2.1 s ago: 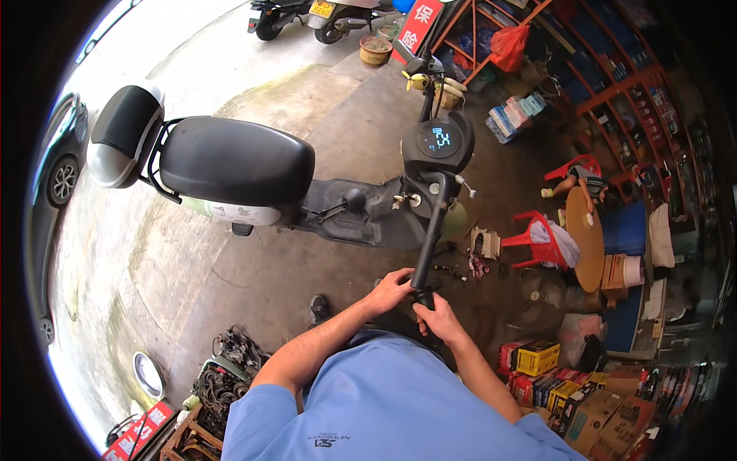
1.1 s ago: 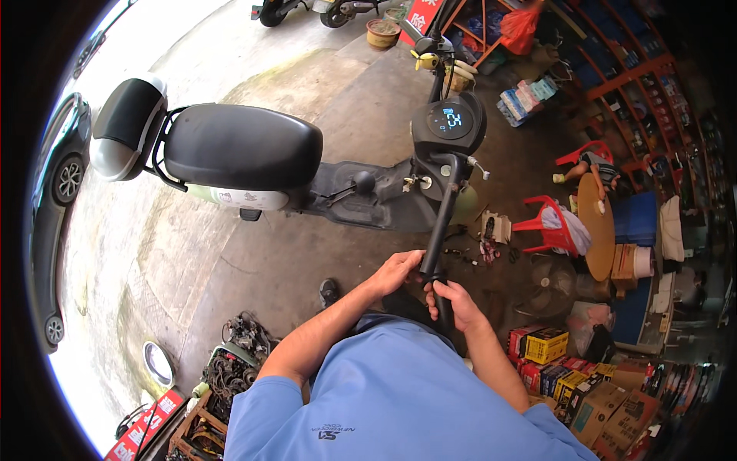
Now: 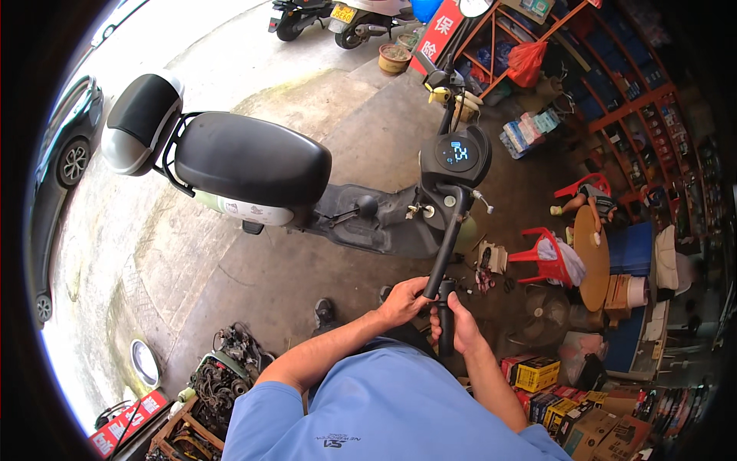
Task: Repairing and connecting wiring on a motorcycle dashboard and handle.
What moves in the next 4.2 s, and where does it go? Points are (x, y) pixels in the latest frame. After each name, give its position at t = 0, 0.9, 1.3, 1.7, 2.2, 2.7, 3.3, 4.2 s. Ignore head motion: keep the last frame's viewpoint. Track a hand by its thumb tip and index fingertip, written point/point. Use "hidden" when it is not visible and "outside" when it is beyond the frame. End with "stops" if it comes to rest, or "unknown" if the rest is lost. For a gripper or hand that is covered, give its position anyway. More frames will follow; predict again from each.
black throttle grip with cable: (446, 316) (442, 318) (439, 315) (439, 316) (438, 313) (444, 298) (442, 292) (431, 300)
left hand: (436, 297)/(441, 279) (430, 287)/(437, 274) (427, 279)/(433, 271) (428, 278)/(434, 277) (427, 278)/(432, 272) (434, 275)/(440, 257) (429, 259)/(435, 249) (416, 268)/(424, 259)
right hand: (454, 293)/(436, 305) (450, 289)/(433, 311) (449, 286)/(430, 306) (446, 287)/(430, 306) (445, 284)/(430, 303) (451, 273)/(435, 292) (448, 254)/(429, 279) (439, 262)/(421, 284)

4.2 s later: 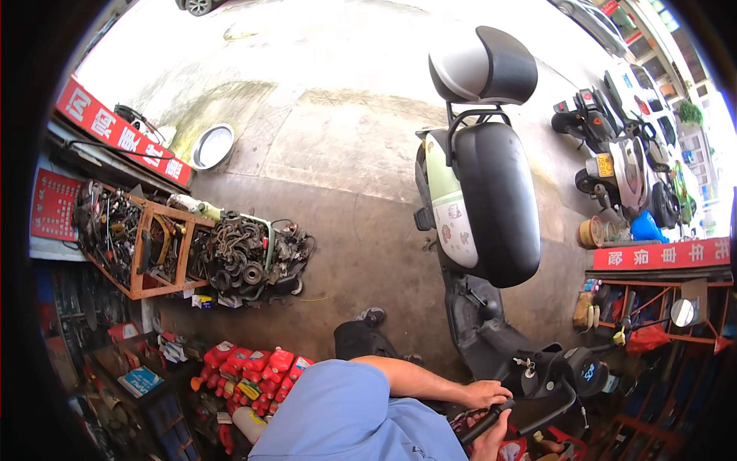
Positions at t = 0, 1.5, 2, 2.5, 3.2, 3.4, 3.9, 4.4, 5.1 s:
black throttle grip with cable: (485, 422) (483, 408) (492, 417) (512, 415) (521, 408) hidden hidden hidden hidden
left hand: (506, 400)/(510, 399) (433, 332)/(438, 329) (350, 258)/(354, 259) (334, 282)/(337, 284) (343, 269)/(344, 271) (391, 185)/(395, 191) (448, 109)/(461, 119) (453, 109)/(468, 122) (445, 107)/(459, 118)
right hand: (515, 410)/(491, 409) (484, 397)/(483, 404) (492, 404)/(486, 419) (513, 402)/(502, 420) (518, 390)/(524, 405) (516, 386)/(515, 399) (511, 407)/(500, 415) (509, 400)/(494, 418) (508, 406)/(492, 424)

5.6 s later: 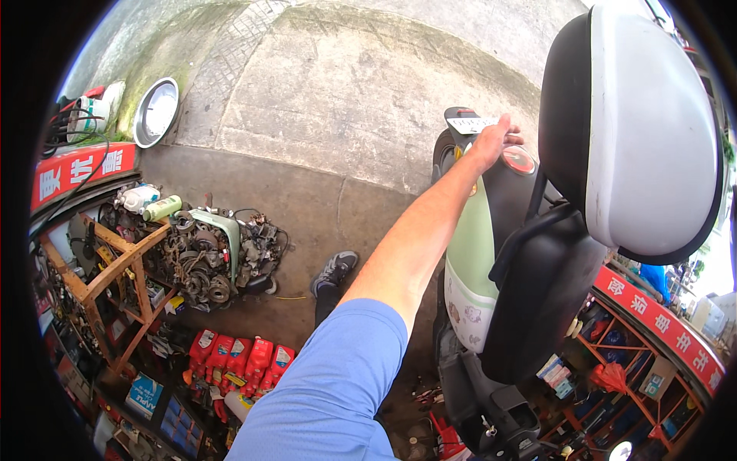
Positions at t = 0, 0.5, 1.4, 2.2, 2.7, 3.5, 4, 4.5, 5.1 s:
black throttle grip with cable: hidden hidden hidden (452, 453) (454, 457) (448, 457) (441, 455) (434, 452) (418, 454)
left hand: (503, 111)/(517, 129) (425, 162)/(444, 172) (362, 278)/(371, 284) (350, 291)/(356, 295) (353, 295)/(358, 300) (349, 295)/(355, 299) (350, 300)/(354, 304) (341, 289)/(343, 293) (376, 304)/(369, 304)
right hand: outside outside outside/(459, 455) (457, 451)/(442, 450) (454, 451)/(440, 451) (450, 450)/(439, 450) (448, 447)/(430, 453) (440, 446)/(424, 450) (428, 447)/(412, 448)

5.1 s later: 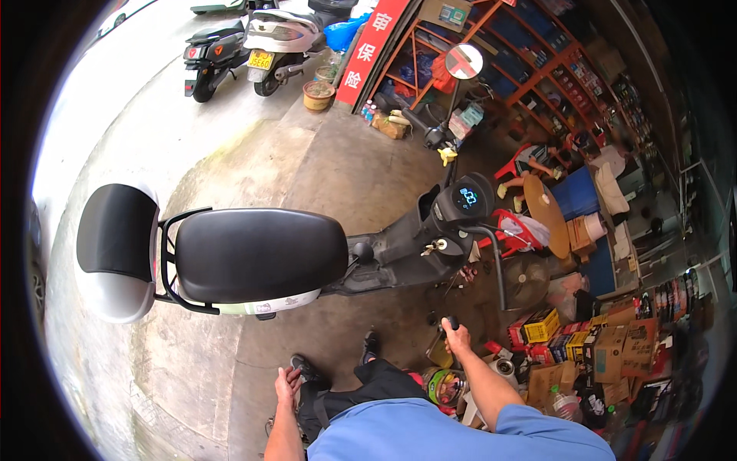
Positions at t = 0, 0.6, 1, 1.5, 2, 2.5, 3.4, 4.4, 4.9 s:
black throttle grip with cable: (454, 328) (460, 324) (465, 315) (468, 327) stops
left hand: (278, 368)/(291, 368) (308, 351)/(315, 353) (349, 315)/(353, 318) (369, 236)/(374, 242) (393, 175)/(396, 178) (419, 153)/(413, 147) (415, 158)/(412, 149) (401, 220)/(401, 215) (398, 235)/(399, 231)
right hand: (443, 321)/(447, 334) (453, 318)/(454, 329) (459, 316)/(459, 320) (460, 316)/(459, 322) (462, 319)/(460, 329) stops

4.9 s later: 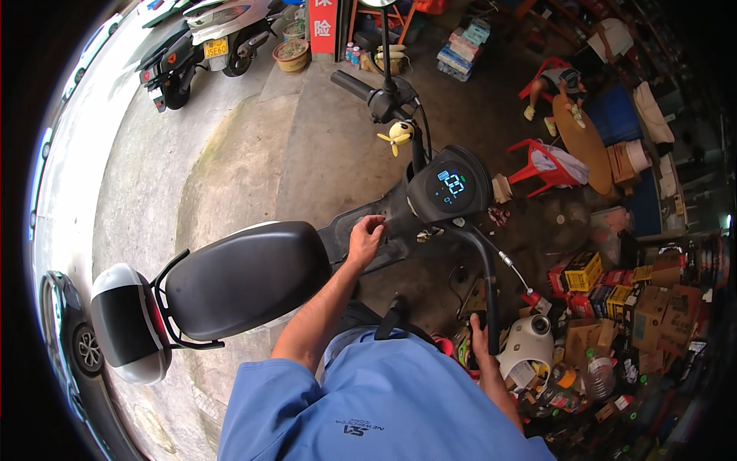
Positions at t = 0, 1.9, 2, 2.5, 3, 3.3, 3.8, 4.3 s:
black throttle grip with cable: (479, 324) (494, 360) (501, 361) (527, 336) (553, 291) (570, 258) (566, 221) (549, 216)
left hand: (382, 225)/(383, 219) (392, 222)/(393, 218) (395, 226)/(393, 220) (376, 331)/(374, 332) (411, 330)/(405, 330) (436, 299)/(432, 301) (478, 291)/(473, 289) (470, 239)/(462, 237)
right hand: (474, 315)/(473, 327) (496, 353)/(494, 353) (499, 353)/(498, 352) (525, 333)/(523, 329) (553, 287)/(549, 286) (572, 255)/(565, 255) (567, 212)/(560, 220) (550, 213)/(544, 217)

